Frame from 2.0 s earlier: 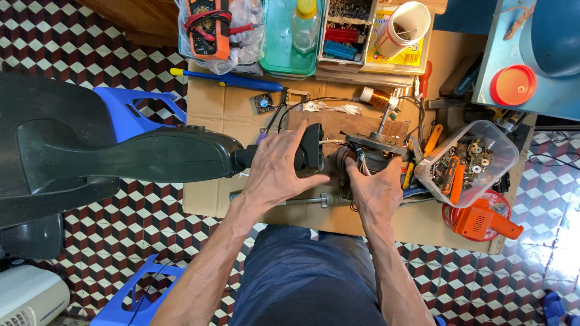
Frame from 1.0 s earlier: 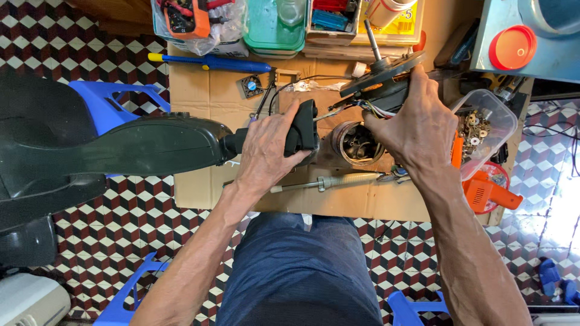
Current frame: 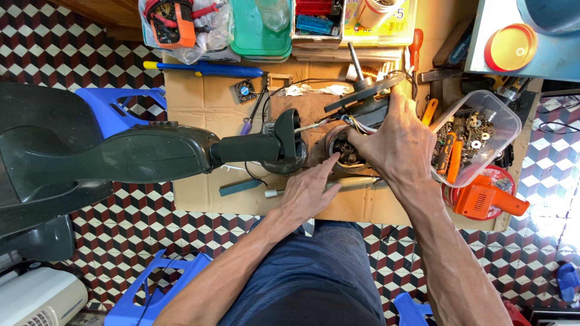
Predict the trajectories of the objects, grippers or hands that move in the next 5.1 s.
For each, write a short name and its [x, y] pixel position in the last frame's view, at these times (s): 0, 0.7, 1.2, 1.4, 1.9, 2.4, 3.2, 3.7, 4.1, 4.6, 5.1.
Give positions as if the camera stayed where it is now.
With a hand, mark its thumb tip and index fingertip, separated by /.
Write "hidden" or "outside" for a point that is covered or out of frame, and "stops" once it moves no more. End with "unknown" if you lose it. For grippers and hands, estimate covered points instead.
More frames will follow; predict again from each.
metal fan motor with wires: [369, 109] [361, 139] [364, 138] [370, 138] [378, 137] [386, 137] [370, 146] [364, 138] stops
short black wire piece: hidden hidden hidden hidden hidden hidden hidden [258, 175] [277, 189] [359, 215] [391, 233]
left hand: [338, 185]/[333, 151] [317, 202]/[316, 168] [312, 186]/[310, 166] [290, 180]/[287, 178] [276, 160]/[276, 161] [238, 136]/[234, 123] [259, 143]/[254, 137] [242, 164]/[244, 157] [261, 192]/[262, 179] [341, 214]/[338, 212] [387, 237]/[388, 239]
right hand: [349, 128]/[391, 90] [342, 146]/[387, 121] [336, 148]/[380, 122] [337, 145]/[379, 121] [342, 144]/[381, 123] [349, 147]/[389, 121] [341, 149]/[377, 136] [340, 156]/[392, 126] [394, 210]/[416, 179] [390, 231]/[377, 225] [409, 250]/[399, 249]

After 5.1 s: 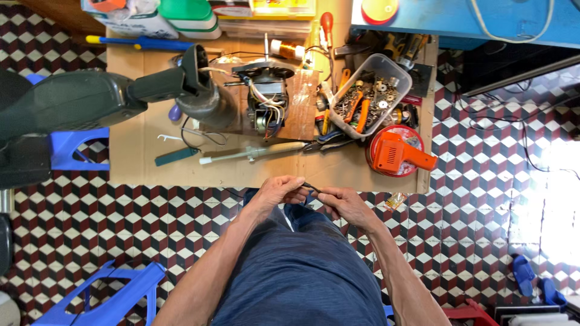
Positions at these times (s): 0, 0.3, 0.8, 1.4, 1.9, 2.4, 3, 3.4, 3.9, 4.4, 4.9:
short black wire piece: [311, 187] [331, 166] [345, 160] stops
orange soldering gun: [394, 153] [394, 153] [399, 151] [405, 157] [408, 153] [409, 149] [408, 145] stops
orange-handled pliers: [359, 110] [359, 110] [359, 110] [359, 110] [359, 110] [359, 110] [362, 109] [344, 122] [335, 123] [331, 119] [336, 121]
left hand: [298, 180]/[304, 188] [309, 179]/[305, 171] [291, 176]/[291, 172] [310, 169]/[309, 164] [348, 174]/[348, 170] [365, 122]/[360, 111] [350, 113]/[345, 106] [328, 141]/[323, 133] [318, 147]/[314, 140] [314, 146]/[311, 141] [318, 152]/[311, 147]
right hand: [322, 195]/[316, 199] [339, 174]/[335, 169] [412, 168]/[425, 153] [422, 167]/[428, 152] [429, 161]/[431, 146] [416, 144]/[418, 133] [408, 132]/[405, 130] [402, 124]/[396, 124] [380, 126]/[380, 127] [383, 129]/[380, 126] [388, 116]/[389, 116]

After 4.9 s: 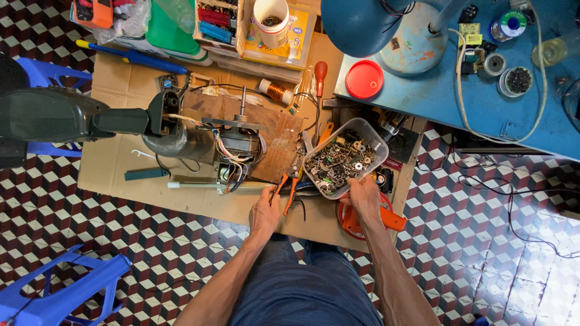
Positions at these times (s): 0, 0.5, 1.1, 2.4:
clear plastic tub of screws and washers: [346, 158] [345, 159] [343, 161] [332, 133]
left hand: [278, 196]/[274, 188] [280, 205]/[273, 191] [270, 204]/[263, 191] [319, 111]/[329, 111]
right hand: [352, 179]/[357, 176] [349, 140]/[354, 128] [350, 139]/[355, 132] [346, 121]/[355, 95]

